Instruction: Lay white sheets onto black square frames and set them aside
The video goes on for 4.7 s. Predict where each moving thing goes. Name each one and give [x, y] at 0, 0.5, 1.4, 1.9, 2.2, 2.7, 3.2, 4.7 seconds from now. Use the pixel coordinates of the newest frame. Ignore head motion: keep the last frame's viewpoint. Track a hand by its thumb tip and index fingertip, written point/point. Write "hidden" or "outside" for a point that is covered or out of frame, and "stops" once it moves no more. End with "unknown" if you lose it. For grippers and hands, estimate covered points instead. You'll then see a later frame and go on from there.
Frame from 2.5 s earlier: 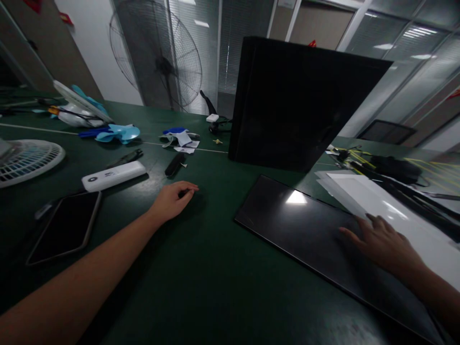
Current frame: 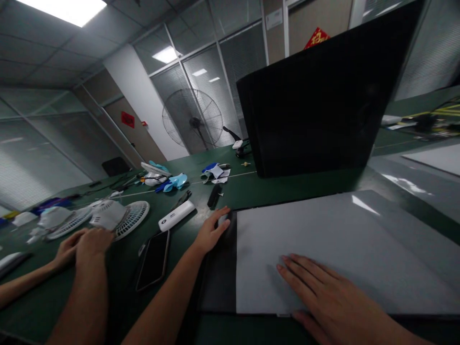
white opaque sheet: [440, 158] [440, 158] [440, 158] [440, 158] [438, 175] outside [299, 255] [301, 248]
translucent film sheet with tabs: [331, 254] [334, 263] [308, 254] [307, 258] [302, 258] [302, 258] [302, 258] hidden
left hand: [229, 222]/[231, 211] [234, 226]/[237, 214] [235, 229]/[236, 217] [239, 240]/[237, 223] [236, 238]/[235, 217] [232, 226]/[234, 215] [236, 228]/[233, 213] [236, 227]/[234, 214]
right hand: [294, 314]/[277, 273] [342, 205]/[339, 187] [446, 181]/outside [426, 184]/outside [424, 189]/[446, 190] [393, 214]/[381, 222] [288, 307]/[286, 305] [416, 181]/[437, 184]

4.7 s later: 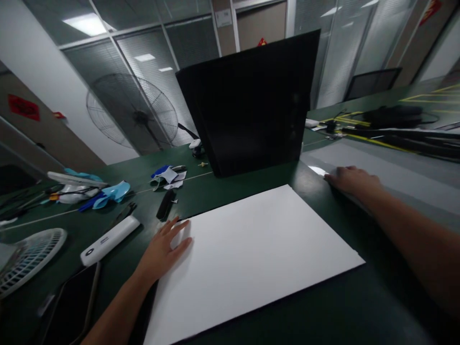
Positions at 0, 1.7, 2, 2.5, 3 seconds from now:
translucent film sheet: [392, 187] [257, 244] [258, 246] [248, 250] [233, 260]
left hand: [190, 238]/[188, 223] [179, 232]/[184, 226] [178, 231]/[180, 222] [181, 234]/[182, 221] [162, 235]/[173, 226]
right hand: [327, 171]/[338, 172] [257, 286]/[256, 258] [235, 331]/[234, 287] [238, 327]/[223, 305] [244, 314]/[221, 307]

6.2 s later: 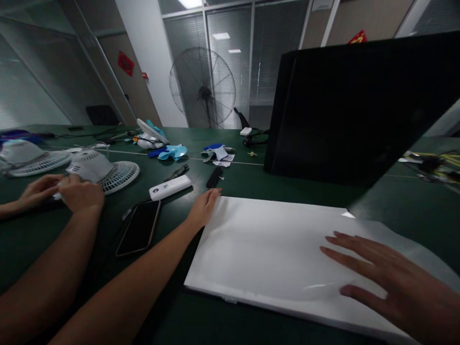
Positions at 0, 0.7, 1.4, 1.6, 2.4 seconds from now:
translucent film sheet: [316, 261] [291, 249] [293, 250] [289, 248] [295, 253]
left hand: [217, 189]/[221, 191] [224, 205]/[226, 200] stops
right hand: [348, 284]/[330, 249] [315, 301]/[297, 257] [297, 320]/[275, 276] [293, 318]/[274, 274] [295, 317]/[279, 283]

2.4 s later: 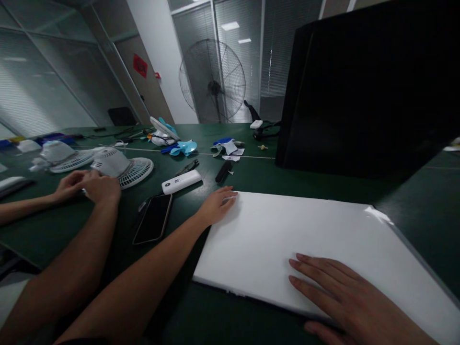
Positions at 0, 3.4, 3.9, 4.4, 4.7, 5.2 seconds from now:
black rectangular frame panel: hidden [327, 277] [441, 295] outside outside outside
white opaque sheet: [305, 249] [332, 237] [403, 235] outside outside outside
translucent film sheet: [309, 251] [332, 237] hidden hidden hidden hidden
left hand: [235, 199]/[238, 195] [241, 214]/[249, 204] [243, 207]/[242, 184] stops

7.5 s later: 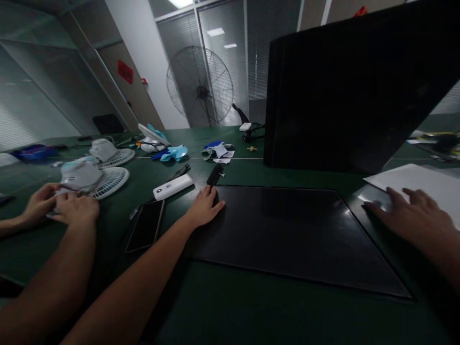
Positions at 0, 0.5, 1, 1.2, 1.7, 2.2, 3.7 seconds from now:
translucent film sheet with tabs: [377, 198] [432, 233] [372, 229] [336, 236] [334, 238] [297, 235] [284, 233]
left hand: [224, 202]/[220, 191] [224, 202]/[218, 190] [224, 202]/[218, 189] [228, 202]/[222, 191] [228, 203]/[223, 191] [231, 209]/[221, 186] [216, 196]/[216, 191]
right hand: [371, 200]/[386, 191] [379, 199]/[384, 200] [320, 228]/[317, 221] [274, 279]/[265, 249] [287, 283]/[292, 247] [268, 316]/[260, 251] [273, 309]/[260, 251]

